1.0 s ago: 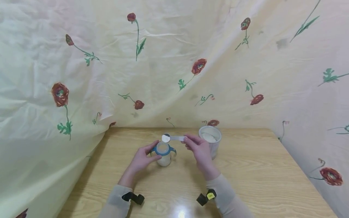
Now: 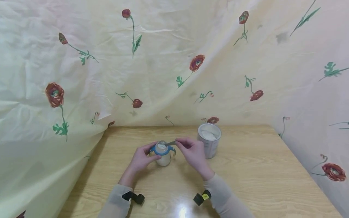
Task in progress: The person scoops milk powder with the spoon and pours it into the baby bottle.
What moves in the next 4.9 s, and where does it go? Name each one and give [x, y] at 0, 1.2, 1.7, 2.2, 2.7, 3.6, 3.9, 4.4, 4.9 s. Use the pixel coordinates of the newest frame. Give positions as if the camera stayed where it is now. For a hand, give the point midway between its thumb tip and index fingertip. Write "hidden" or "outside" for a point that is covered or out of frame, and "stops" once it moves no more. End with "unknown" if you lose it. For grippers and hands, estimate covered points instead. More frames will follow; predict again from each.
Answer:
small metal spoon: [169, 144] [168, 146] [168, 147] [167, 147] [168, 147] [171, 143] [174, 139] [180, 138] [191, 136]
left hand: [166, 148] [166, 149] [166, 149] [166, 149] [166, 149] [166, 149] [166, 147] [165, 142] [168, 137]
right hand: [181, 142] [178, 148] [179, 148] [178, 146] [179, 147] [184, 143] [189, 139] [194, 137] [208, 135]

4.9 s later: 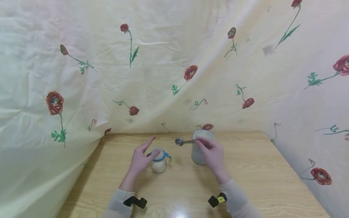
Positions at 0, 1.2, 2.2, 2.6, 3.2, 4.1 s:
small metal spoon: [186, 142] [210, 139] [205, 139] [206, 139] [206, 141] [209, 139]
left hand: [163, 142] [198, 143] [205, 138] stops
right hand: [202, 140] [222, 138] [215, 142] [215, 142] [213, 144] [218, 134]

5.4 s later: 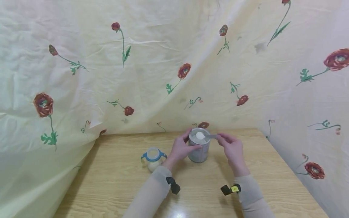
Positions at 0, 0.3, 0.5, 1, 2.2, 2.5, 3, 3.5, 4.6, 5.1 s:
small metal spoon: [208, 136] [208, 136] [208, 135] [207, 135] [207, 135] [207, 135] [207, 136] [208, 134] [207, 132] [201, 131]
left hand: [202, 137] [202, 137] [202, 136] [202, 136] [202, 137] [202, 136] [202, 136] [201, 136] [187, 133] [167, 134]

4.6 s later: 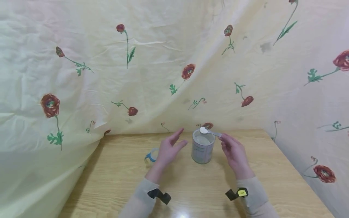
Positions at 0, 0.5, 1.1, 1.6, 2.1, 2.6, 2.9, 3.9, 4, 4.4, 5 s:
small metal spoon: [211, 133] [205, 132] [199, 134] [196, 135] [185, 137] [174, 140] [169, 144] [164, 150] [164, 150] [163, 152] [163, 155]
left hand: [191, 134] [171, 135] [154, 142] [152, 146] [153, 152] [157, 154] [159, 155] [160, 155] stops
right hand: [228, 135] [223, 134] [217, 136] [214, 136] [203, 139] [191, 141] [186, 144] [179, 149] [178, 149] [177, 152] [174, 156]

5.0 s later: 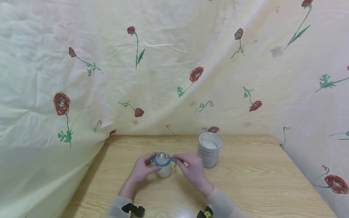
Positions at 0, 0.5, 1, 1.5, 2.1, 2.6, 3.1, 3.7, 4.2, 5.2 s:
small metal spoon: [168, 157] [167, 158] [169, 159] [170, 161] [169, 160] [169, 160] [172, 157] [177, 152] [191, 143] [217, 142]
left hand: [166, 159] [166, 159] [167, 159] [170, 163] [169, 162] [168, 162] [169, 161] [168, 159] [176, 150] [207, 150]
right hand: [180, 158] [180, 159] [179, 160] [179, 164] [180, 163] [180, 162] [185, 157] [191, 151] [207, 144] [228, 144]

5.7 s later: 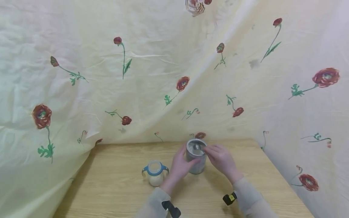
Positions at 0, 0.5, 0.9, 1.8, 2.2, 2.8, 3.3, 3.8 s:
small metal spoon: [200, 148] [200, 149] [201, 152] [201, 151] [204, 148] [205, 147] stops
right hand: [210, 150] [211, 149] [210, 151] [207, 147] [217, 143] [221, 146] stops

